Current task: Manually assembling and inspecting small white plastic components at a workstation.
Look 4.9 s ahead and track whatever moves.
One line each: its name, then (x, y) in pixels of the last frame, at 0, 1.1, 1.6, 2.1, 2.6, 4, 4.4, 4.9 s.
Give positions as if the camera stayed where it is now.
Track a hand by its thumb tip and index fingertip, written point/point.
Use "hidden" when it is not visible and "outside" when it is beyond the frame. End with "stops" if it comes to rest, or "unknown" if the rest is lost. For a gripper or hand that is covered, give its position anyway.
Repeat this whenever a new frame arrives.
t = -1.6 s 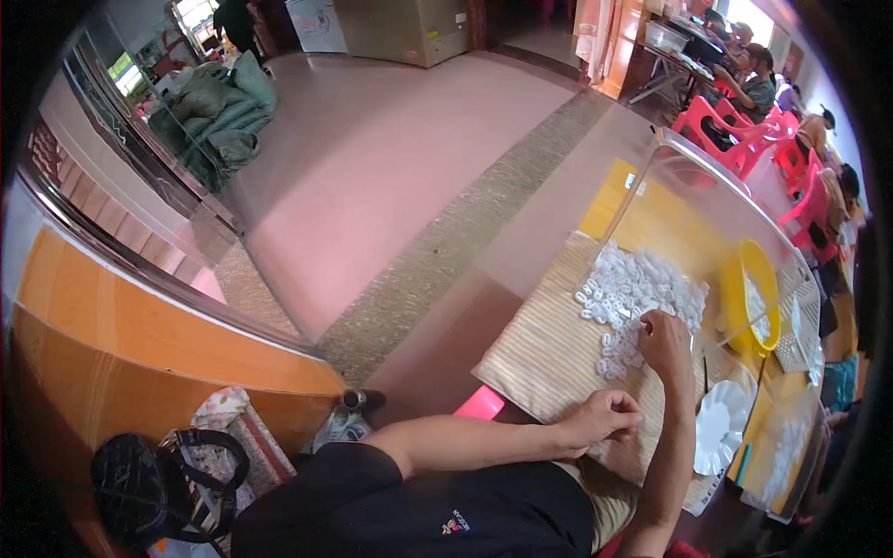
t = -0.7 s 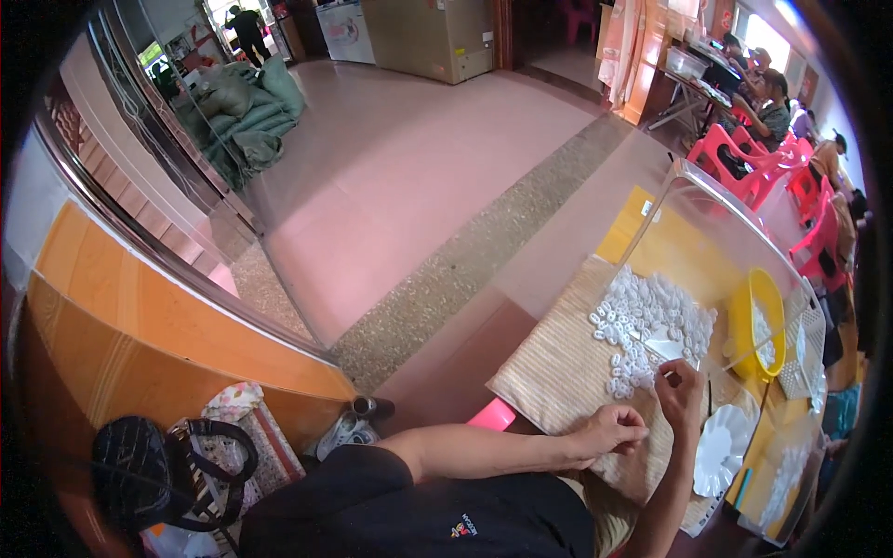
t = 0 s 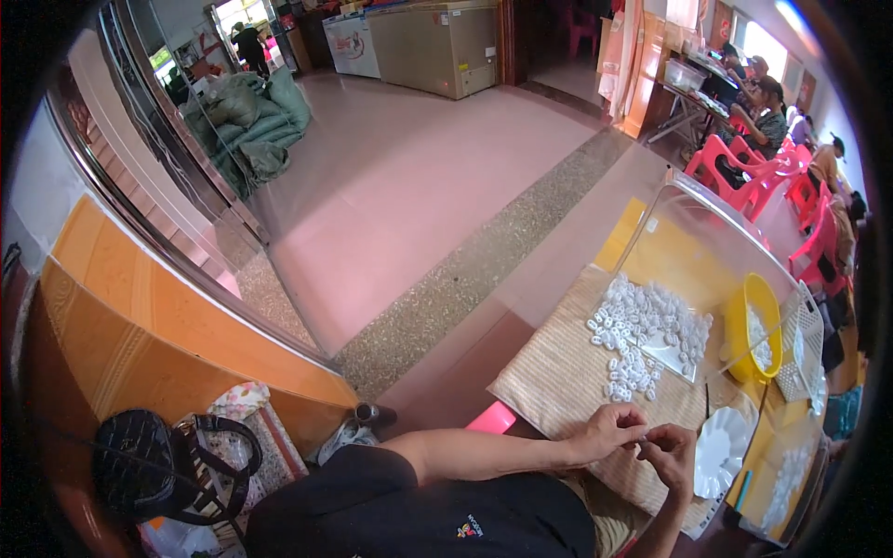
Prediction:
left hand: (645, 428)/(644, 427) (637, 434)/(640, 434) (633, 443)/(637, 436) stops
right hand: (643, 442)/(645, 440) (639, 444)/(637, 435) (657, 458)/(660, 453) (728, 476)/(730, 469) (719, 462)/(719, 456) (708, 467)/(710, 466) (731, 459)/(731, 456) (721, 469)/(724, 467)

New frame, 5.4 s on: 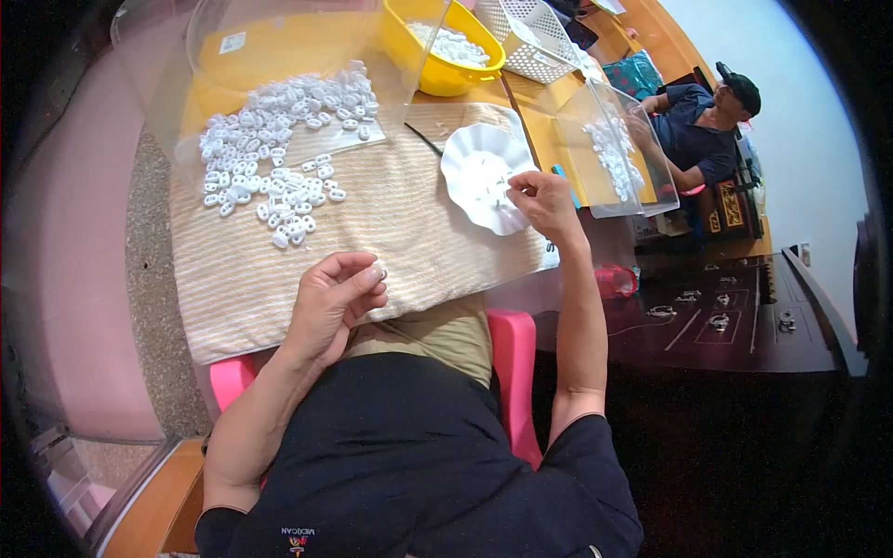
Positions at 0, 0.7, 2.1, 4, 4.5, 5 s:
small translucent plastic insert: (378, 268) hidden (380, 265) (378, 267) (372, 258) (356, 250)
right hand: (511, 190)/(513, 184) (499, 187)/(497, 177) (409, 251)/(405, 245) (388, 268)/(386, 269) (392, 255)/(384, 253) (354, 197)/(352, 183)

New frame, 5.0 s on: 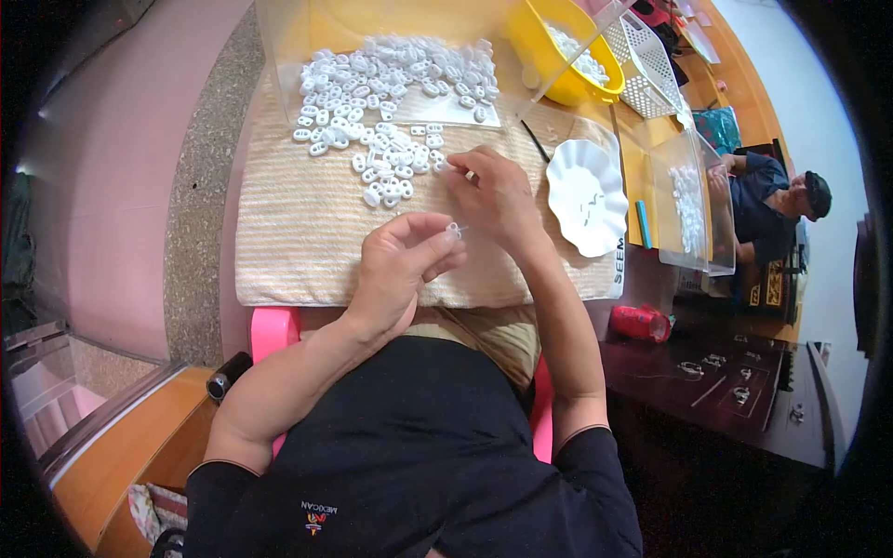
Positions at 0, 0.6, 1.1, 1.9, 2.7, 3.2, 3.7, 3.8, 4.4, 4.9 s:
white oval two-hole plastic housing: (440, 166) hidden hidden (475, 221) (475, 229) (474, 233) stops
right hand: (456, 175)/(456, 161) (463, 194)/(462, 182) (474, 205)/(465, 200) (477, 234)/(470, 209) (479, 241)/(468, 219) (478, 244)/(468, 222) (477, 246)/(467, 224) (477, 246)/(468, 225) (474, 250)/(466, 225) (473, 253)/(465, 227)

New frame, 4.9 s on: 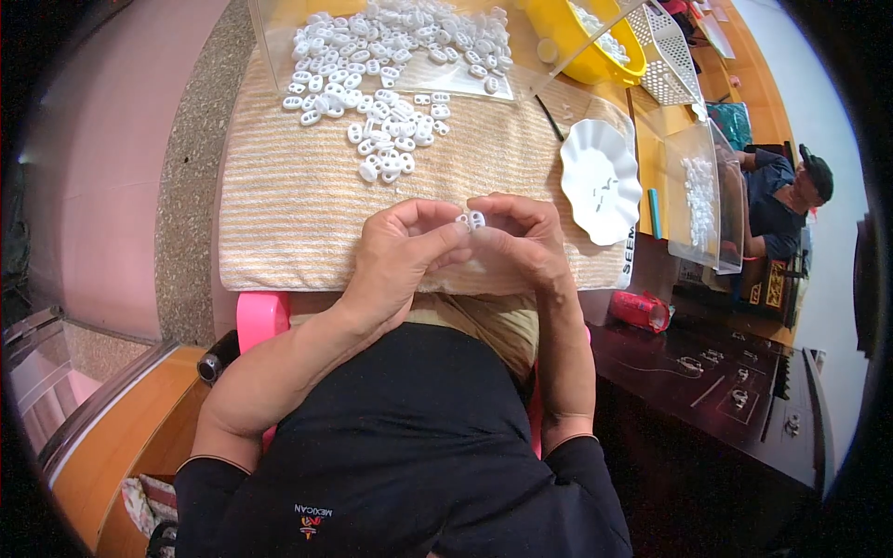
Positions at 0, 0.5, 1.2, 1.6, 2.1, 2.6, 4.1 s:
white oval two-hole plastic housing: (477, 219) (478, 220) (483, 228) (484, 232) (484, 241) (482, 240) hidden
left hand: (458, 226)/(459, 217) (460, 227)/(462, 218) (468, 234)/(466, 223) (475, 236)/(469, 227) (477, 247)/(464, 243) (475, 243)/(469, 245) (474, 235)/(473, 236)
right hand: (478, 236)/(470, 207) (480, 234)/(470, 206) (487, 239)/(477, 212) (483, 247)/(472, 217) (485, 254)/(473, 229) (483, 261)/(475, 239) (612, 145)/(612, 135)

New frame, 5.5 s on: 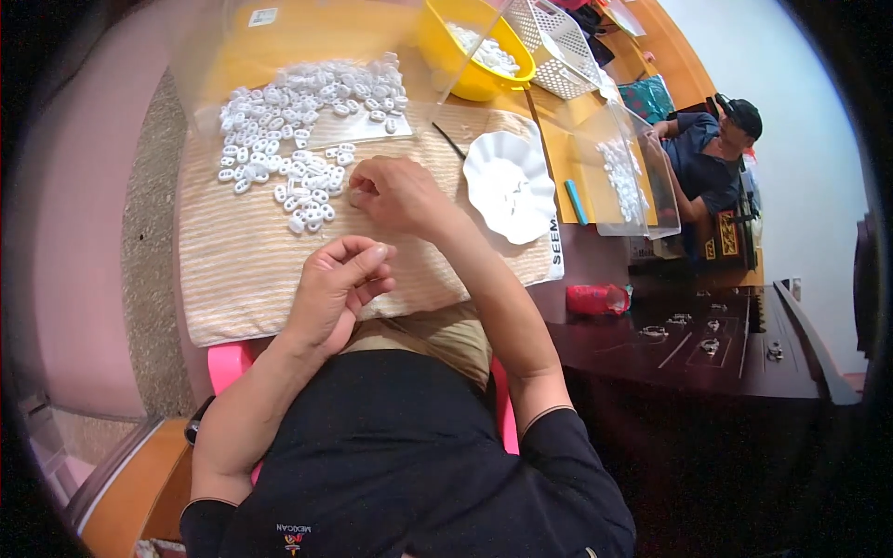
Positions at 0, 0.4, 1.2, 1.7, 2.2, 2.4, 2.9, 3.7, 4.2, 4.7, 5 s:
small translucent plastic insert: hidden (371, 232) (400, 262) (400, 262) (394, 257) (392, 252) (394, 254) stops
left hand: (378, 250)/(380, 250) (360, 234)/(361, 229) (394, 269)/(397, 255) (393, 269)/(395, 255) (391, 263)/(392, 252) (386, 259)/(387, 247) (388, 261)/(389, 251) stops
right hand: (358, 196)/(364, 187) (382, 236)/(378, 229) (517, 193)/(517, 185) (516, 193)/(509, 189) (473, 221)/(470, 215) (433, 242)/(431, 238) (408, 254)/(405, 252) (407, 257)/(403, 254) (405, 258)/(403, 257) (405, 260)/(402, 260) (402, 259)/(400, 264)

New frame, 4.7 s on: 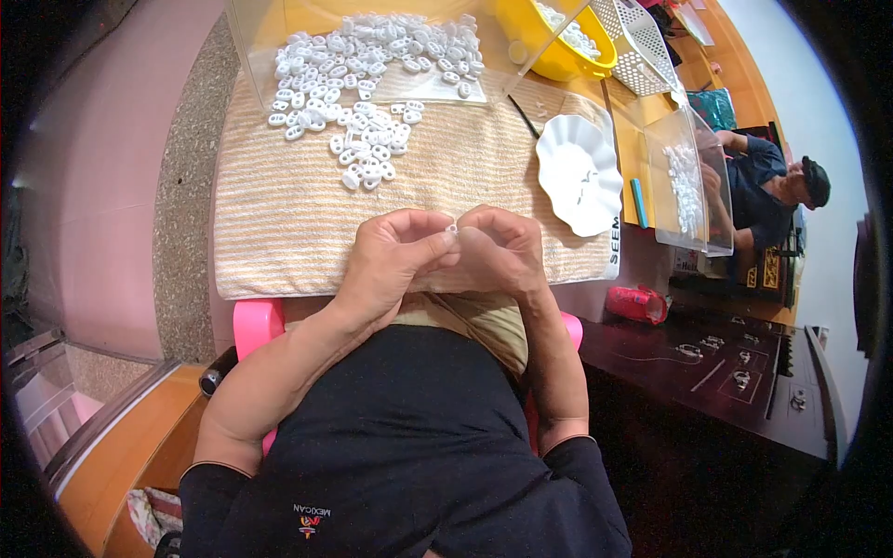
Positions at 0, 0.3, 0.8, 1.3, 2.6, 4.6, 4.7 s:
small translucent plastic insert: (452, 229) (450, 231) (455, 232) (451, 223) (438, 208) stops
left hand: (449, 236)/(449, 225) (448, 237)/(449, 227) (454, 240)/(456, 229) (448, 229)/(450, 221) (432, 218)/(433, 204) stops
right hand: (463, 233)/(460, 234) (460, 233)/(457, 237) (467, 231)/(461, 235) (471, 229)/(459, 222) (422, 152)/(413, 131) (469, 178)/(463, 171) (468, 178)/(461, 171)

